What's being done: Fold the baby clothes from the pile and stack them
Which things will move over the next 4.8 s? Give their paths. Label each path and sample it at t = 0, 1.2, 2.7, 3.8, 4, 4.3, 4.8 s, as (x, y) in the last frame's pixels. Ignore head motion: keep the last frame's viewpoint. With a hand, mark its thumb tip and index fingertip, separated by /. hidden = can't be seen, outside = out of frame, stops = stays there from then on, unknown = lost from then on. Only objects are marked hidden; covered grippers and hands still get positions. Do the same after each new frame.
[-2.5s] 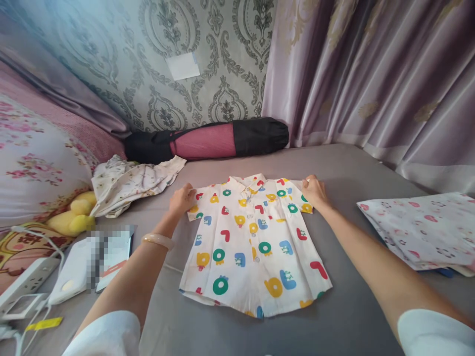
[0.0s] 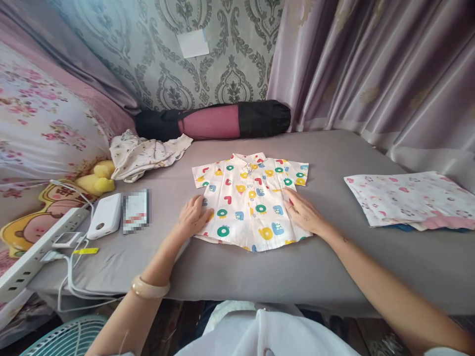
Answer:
left hand: (211, 209)/(207, 199) (204, 213)/(203, 214) (235, 211)/(230, 199) (278, 170)/(274, 162) (279, 170)/(275, 164) (290, 172)/(287, 170) (311, 178)/(302, 172)
right hand: (286, 202)/(280, 190) (296, 209)/(292, 208) (275, 202)/(277, 189) (277, 204)/(281, 190) (278, 204)/(281, 190) (299, 191)/(292, 191) (298, 198)/(299, 205)

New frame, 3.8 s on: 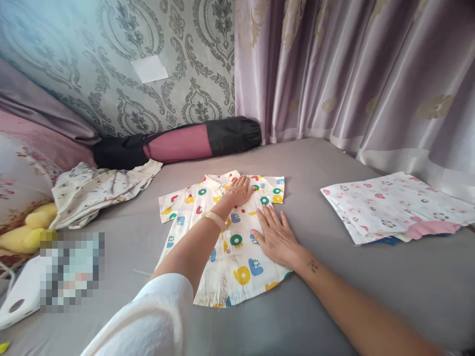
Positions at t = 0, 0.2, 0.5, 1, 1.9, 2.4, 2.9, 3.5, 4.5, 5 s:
left hand: (254, 188)/(249, 179) (255, 188)/(250, 181) (265, 189)/(263, 187) (287, 192)/(278, 186) (270, 177)/(268, 180) (245, 175)/(242, 178) unknown
right hand: (253, 230)/(257, 211) (254, 230)/(257, 212) (274, 213)/(268, 213) (274, 220)/(277, 227) (268, 226)/(274, 230) (259, 219)/(262, 226) (257, 229)/(252, 215) (244, 213)/(240, 204) (251, 175)/(248, 174) (231, 181)/(236, 174)

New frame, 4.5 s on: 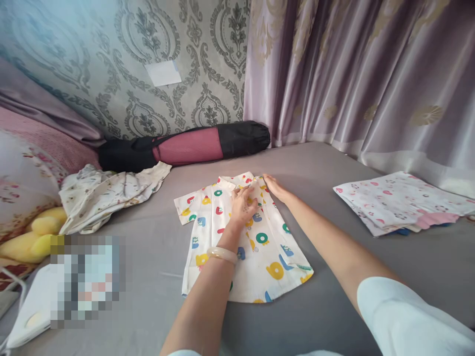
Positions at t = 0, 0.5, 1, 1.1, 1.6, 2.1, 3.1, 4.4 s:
left hand: (254, 200)/(255, 190) (239, 189)/(243, 189) (227, 191)/(227, 189) (224, 194)/(223, 192) (222, 244)/(209, 229) (226, 252)/(219, 232) (228, 255)/(219, 235) (194, 245)/(190, 246)
right hand: (266, 176)/(261, 175) (248, 182)/(250, 176) (244, 188)/(251, 180) (245, 187)/(251, 180) (245, 193)/(252, 183) (245, 206)/(246, 194) (257, 225)/(256, 223) (219, 194)/(222, 184)

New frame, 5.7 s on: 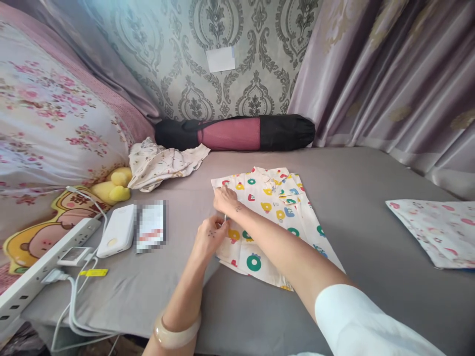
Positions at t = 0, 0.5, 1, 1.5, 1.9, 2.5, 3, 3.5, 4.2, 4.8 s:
white baby shirt with colorful letters: (269, 225) (273, 226) (280, 225) (282, 225) (281, 226) (279, 227) stops
left hand: (229, 220)/(225, 228) (243, 216)/(237, 221) (244, 215)/(242, 219) (255, 229)/(257, 223) (266, 259)/(265, 229) (254, 227)/(249, 208) (251, 207)/(253, 199) (253, 206)/(252, 197) stops
right hand: (216, 200)/(216, 194) (249, 179)/(245, 181) (268, 193)/(267, 194) (257, 188)/(253, 185) (242, 183)/(247, 175) (255, 182)/(258, 174) (256, 183)/(258, 175) (271, 178)/(268, 174) (274, 177)/(272, 176) (256, 185)/(253, 184)

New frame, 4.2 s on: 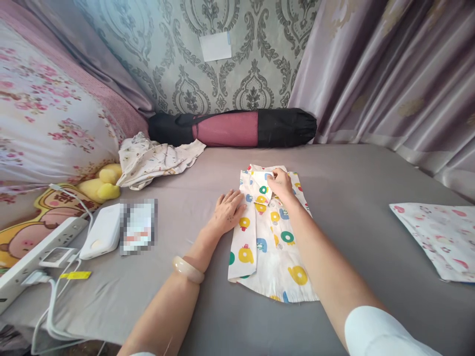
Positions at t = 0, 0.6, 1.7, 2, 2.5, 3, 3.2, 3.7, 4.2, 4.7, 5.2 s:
left hand: (244, 206)/(245, 196) (243, 205)/(244, 195) (241, 206)/(242, 193) (240, 206)/(243, 195) (240, 206)/(243, 198) (241, 206)/(243, 198) (242, 207)/(244, 198) (243, 208)/(245, 198) (244, 209)/(245, 198) (245, 211)/(246, 198) (251, 217)/(249, 200)
right hand: (270, 177)/(268, 175) (250, 185)/(247, 184) (244, 186)/(244, 180) (238, 179)/(241, 170) (242, 175)/(245, 169) (244, 177)/(247, 169) (256, 170)/(259, 165) (272, 176)/(276, 170) (259, 184)/(269, 177) (255, 193)/(262, 183) (282, 205)/(283, 191)

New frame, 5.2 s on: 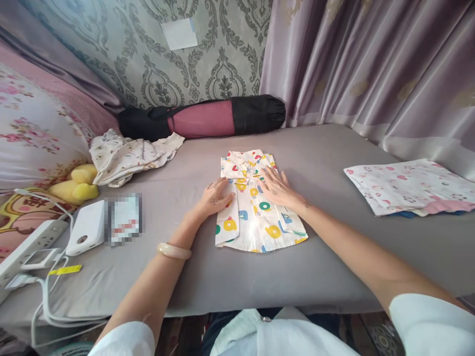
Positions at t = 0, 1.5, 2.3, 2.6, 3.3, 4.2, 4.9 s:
white baby shirt with colorful letters: (255, 202) (256, 203) (253, 191) (252, 189) (252, 186) stops
left hand: (233, 194)/(230, 181) (219, 239)/(233, 220) (231, 213)/(229, 214) (225, 207)/(222, 205) (245, 221)/(253, 201) (245, 215)/(256, 203) (241, 215)/(248, 202)
right hand: (258, 180)/(259, 170) (295, 243)/(285, 224) (294, 215)/(286, 204) (292, 205)/(288, 199) (263, 230)/(248, 207) (268, 215)/(253, 209) (274, 207)/(258, 197)

